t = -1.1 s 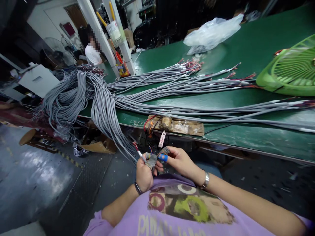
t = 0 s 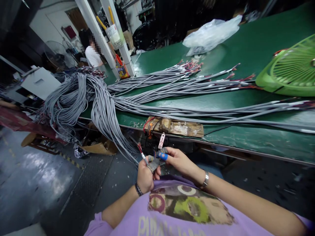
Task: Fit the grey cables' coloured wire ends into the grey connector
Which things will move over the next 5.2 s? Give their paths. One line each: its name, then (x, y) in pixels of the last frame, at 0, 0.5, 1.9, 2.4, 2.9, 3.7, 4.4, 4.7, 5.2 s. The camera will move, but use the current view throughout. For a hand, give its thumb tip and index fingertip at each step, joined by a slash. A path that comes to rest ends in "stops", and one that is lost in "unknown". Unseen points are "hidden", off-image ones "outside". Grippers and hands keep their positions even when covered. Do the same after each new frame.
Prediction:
grey cables with coloured wire ends: (143, 156) (144, 149) (145, 150) (146, 151) (143, 151) (141, 154) (143, 152) stops
right hand: (160, 154)/(161, 158) (163, 139)/(161, 145) (166, 136)/(160, 141) stops

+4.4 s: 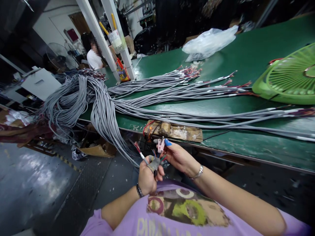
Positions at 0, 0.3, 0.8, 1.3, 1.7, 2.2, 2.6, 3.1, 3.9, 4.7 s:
grey cables with coloured wire ends: (142, 156) (140, 157) (142, 156) (141, 160) (147, 167) (149, 166) (148, 165) (144, 162) (147, 152) (147, 154)
left hand: (158, 158)/(157, 164) (156, 157)/(157, 164) (158, 159)/(158, 165) (157, 161)/(157, 168) (160, 165)/(159, 171) (163, 166)/(160, 172) (163, 166)/(160, 172) (160, 164)/(159, 171) (163, 156)/(162, 163) (162, 158)/(162, 164)
right hand: (164, 140)/(160, 144) (164, 141)/(159, 144) (164, 140)/(160, 145) (166, 145)/(161, 152) (160, 161)/(163, 162) (164, 154)/(166, 156) (161, 162)/(162, 163) (169, 146)/(166, 153) (163, 137)/(157, 144) (167, 136)/(158, 145)

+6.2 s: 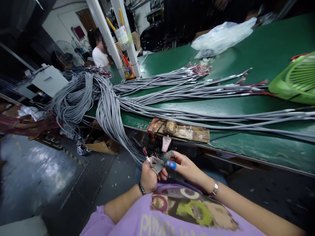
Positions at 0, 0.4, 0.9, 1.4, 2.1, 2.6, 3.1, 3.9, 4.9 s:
grey cables with coloured wire ends: (148, 159) (155, 165) (144, 158) (141, 157) (148, 156) (149, 156) (147, 164) (145, 157) (157, 169)
left hand: (162, 160)/(162, 165) (170, 170)/(167, 178) (160, 159)/(160, 164) (156, 156)/(157, 160) (165, 157)/(164, 163) (165, 157)/(164, 162) (161, 161)/(161, 168) (159, 155)/(160, 160) (171, 168)/(168, 175)
right hand: (169, 163)/(166, 162) (166, 165)/(167, 166) (166, 159)/(167, 162) (164, 163)/(165, 167) (169, 140)/(168, 148) (169, 137)/(162, 142) (164, 160)/(168, 162) (168, 139)/(163, 144) (163, 161)/(166, 163)

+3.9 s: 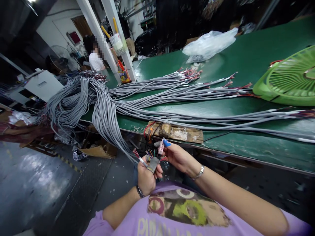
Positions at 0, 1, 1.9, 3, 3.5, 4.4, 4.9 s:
grey cables with coloured wire ends: (141, 160) (154, 172) (147, 164) (144, 155) (145, 156) (146, 157) (141, 164)
left hand: (156, 157)/(157, 163) (167, 171)/(164, 178) (160, 164)/(161, 171) (161, 159)/(161, 166) (161, 160)/(162, 166) (160, 158)/(161, 164) (155, 162)/(156, 168)
right hand: (163, 141)/(159, 147) (159, 164)/(162, 165) (157, 160)/(162, 162) (165, 141)/(162, 148) (166, 140)/(162, 147) (164, 141)/(160, 145) (162, 161)/(164, 164)

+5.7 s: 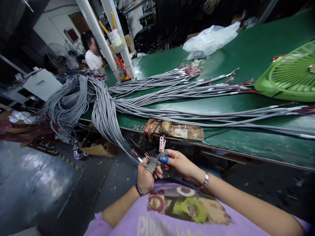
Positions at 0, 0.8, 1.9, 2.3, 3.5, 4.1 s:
grey cables with coloured wire ends: (140, 160) (140, 160) (145, 159) (148, 158) (149, 166) (142, 161)
left hand: (155, 158)/(157, 165) (156, 158)/(158, 163) (159, 156)/(160, 160) (160, 156)/(161, 160) (161, 162)/(161, 168) (155, 158)/(158, 164)
right hand: (160, 159)/(161, 160) (163, 155)/(163, 157) (166, 140)/(164, 149) (166, 137)/(161, 145) (162, 157)/(164, 162) (164, 150)/(165, 156)

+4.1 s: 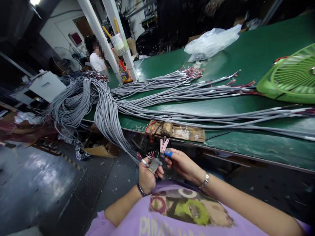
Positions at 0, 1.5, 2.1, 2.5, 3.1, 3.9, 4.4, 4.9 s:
grey cables with coloured wire ends: (144, 161) (148, 159) (145, 159) (146, 159) (149, 155) (145, 162) (143, 166) (142, 164)
left hand: (157, 159)/(159, 165) (160, 157)/(162, 162) (159, 160)/(161, 167) (160, 158)/(161, 166) (163, 156)/(164, 164) (160, 162)/(161, 169) (160, 167)/(162, 174) (159, 165)/(160, 171)
right hand: (165, 151)/(166, 157) (168, 141)/(162, 148) (161, 158)/(162, 159) (169, 144)/(165, 152) (166, 138)/(162, 144) (176, 147)/(173, 152) (177, 159)/(176, 163) (177, 158)/(175, 162)

